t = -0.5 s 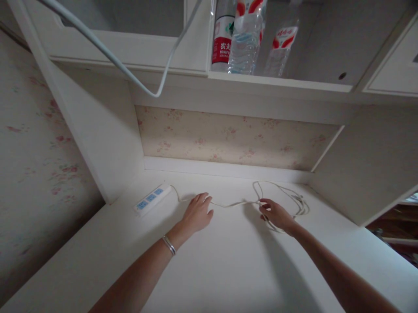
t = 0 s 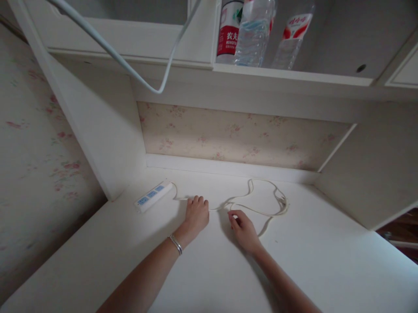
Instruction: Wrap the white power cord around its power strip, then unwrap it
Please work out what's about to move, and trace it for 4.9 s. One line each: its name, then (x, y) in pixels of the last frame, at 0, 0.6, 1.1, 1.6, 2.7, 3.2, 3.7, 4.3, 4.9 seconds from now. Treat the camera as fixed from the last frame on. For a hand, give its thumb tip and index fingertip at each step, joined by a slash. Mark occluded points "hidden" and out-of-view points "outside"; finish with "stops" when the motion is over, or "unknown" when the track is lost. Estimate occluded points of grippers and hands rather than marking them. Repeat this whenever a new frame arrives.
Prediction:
white power cord with plug: (250, 198) (249, 196) (234, 202) (231, 205) (227, 213) (227, 218) (227, 222) (235, 226) (227, 224)
left hand: (208, 211)/(208, 208) (199, 208)/(198, 217) (212, 231)/(214, 214) (216, 231)/(221, 229) (217, 239)/(220, 234) (212, 231)/(213, 229) (203, 218)/(201, 227) (212, 226)/(207, 236) (222, 246)/(225, 242)
right hand: (231, 215)/(228, 215) (247, 211)/(244, 208) (225, 219)/(220, 210) (220, 214)/(222, 195) (223, 216)/(220, 215) (234, 209)/(233, 211) (250, 213)/(245, 210) (269, 191)/(263, 178) (227, 164)/(218, 167)

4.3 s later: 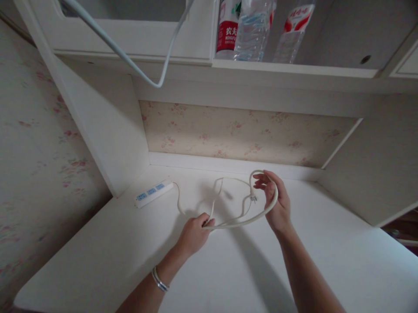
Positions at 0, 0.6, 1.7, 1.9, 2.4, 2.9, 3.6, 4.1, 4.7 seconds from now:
white power cord with plug: (234, 217) (229, 214) (212, 203) (210, 201) (229, 188) (239, 202) (234, 200) (247, 174) (217, 197)
left hand: (213, 221)/(208, 231) (223, 240)/(226, 236) (194, 206)/(194, 199) (189, 201)/(189, 198) (183, 189)/(175, 194) (172, 192)/(170, 191) (213, 197)/(214, 199) (169, 169)/(164, 174) (211, 184)/(213, 172)
right hand: (269, 185)/(263, 173) (227, 159)/(218, 163) (202, 231)/(203, 229) (197, 229)/(200, 226) (288, 179)/(291, 189) unknown

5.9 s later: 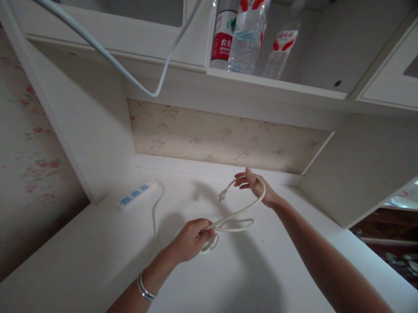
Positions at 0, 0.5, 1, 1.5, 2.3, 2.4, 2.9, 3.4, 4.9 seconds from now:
white power cord with plug: (222, 226) (208, 223) (206, 223) (207, 229) (205, 228) (205, 227) (200, 224) (211, 207) (217, 220)
left hand: (215, 230)/(206, 241) (194, 206)/(195, 215) (190, 205)/(190, 198) (198, 213)/(196, 218) (195, 208)/(196, 213) (195, 208)/(196, 213) (188, 205)/(189, 211) (173, 197)/(167, 208) (206, 222)/(209, 216)
right hand: (249, 170)/(235, 178) (218, 191)/(218, 220) (221, 194)/(220, 210) (226, 191)/(226, 181) (224, 201)/(218, 196) (224, 201)/(217, 196) (251, 185)/(238, 197) (305, 192)/(300, 194) (200, 188)/(205, 201)

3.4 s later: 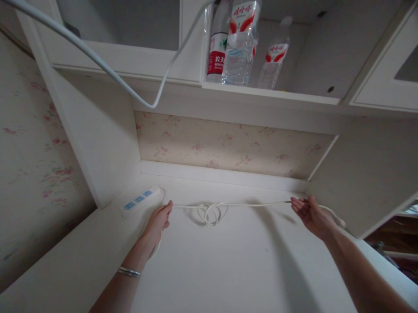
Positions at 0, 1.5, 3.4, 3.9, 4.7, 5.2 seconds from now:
white power cord with plug: (211, 212) (215, 225) (207, 208) (203, 205) (221, 222) (208, 216)
left hand: (174, 202)/(168, 213) (204, 227)/(208, 221) (172, 195)/(163, 207) (174, 192)/(176, 192) (226, 236)/(229, 235) (213, 242)/(217, 247)
right hand: (309, 197)/(304, 200) (199, 193)/(204, 206) (254, 204)/(259, 216) (271, 201)/(271, 204) (207, 182)/(200, 180) (207, 186)/(210, 190)

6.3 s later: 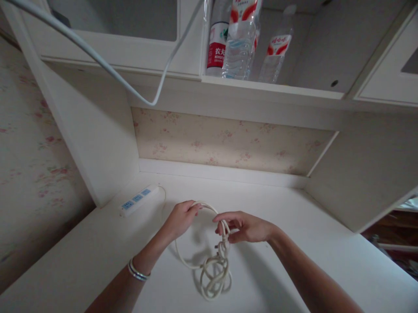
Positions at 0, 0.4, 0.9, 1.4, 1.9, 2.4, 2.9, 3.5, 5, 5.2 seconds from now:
white power cord with plug: (213, 261) (215, 257) (192, 224) (201, 232) (212, 227) (240, 237) (228, 223) (220, 229) (226, 228) (227, 225)
left hand: (199, 204)/(200, 214) (205, 205)/(205, 215) (194, 203)/(202, 211) (202, 220)/(197, 231) (192, 220)/(189, 227) (180, 216)/(171, 219) (196, 187)/(196, 194) (207, 212)/(207, 199) (191, 201)/(185, 212) (193, 200)/(194, 208)
right hand: (230, 244)/(214, 224) (223, 219)/(219, 217) (269, 188)/(266, 196) (282, 189)/(277, 194) (295, 192)/(294, 201) (329, 195)/(329, 202) (258, 181)/(252, 183) (202, 181)/(205, 193) (288, 250)/(279, 255) (283, 277)/(270, 264)

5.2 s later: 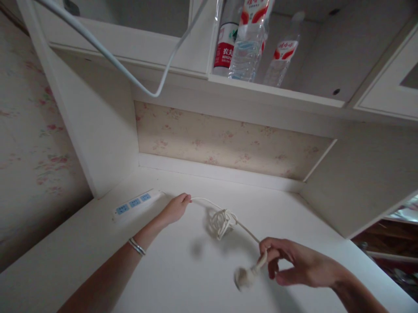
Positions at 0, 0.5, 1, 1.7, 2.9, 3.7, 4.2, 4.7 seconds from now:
white power strip with blue sockets: (136, 204) (136, 204) (136, 204) (136, 204) (136, 204) (120, 220) (122, 224) hidden
white power cord with plug: (223, 222) (219, 230) (211, 234) (225, 223) (202, 223) (220, 215) (220, 209) (200, 219)
left hand: (191, 196)/(191, 204) (207, 208)/(208, 210) (197, 214)/(204, 206) (197, 204)/(203, 208) (195, 205)/(199, 202) (189, 203)/(187, 206) (184, 210)/(185, 212) unknown
right hand: (274, 273)/(263, 261) (218, 198)/(220, 210) (196, 199)/(195, 203) (202, 195)/(205, 199) (198, 206)/(196, 206) (259, 246)/(252, 250) (228, 205)/(233, 215) (186, 201)/(186, 210)

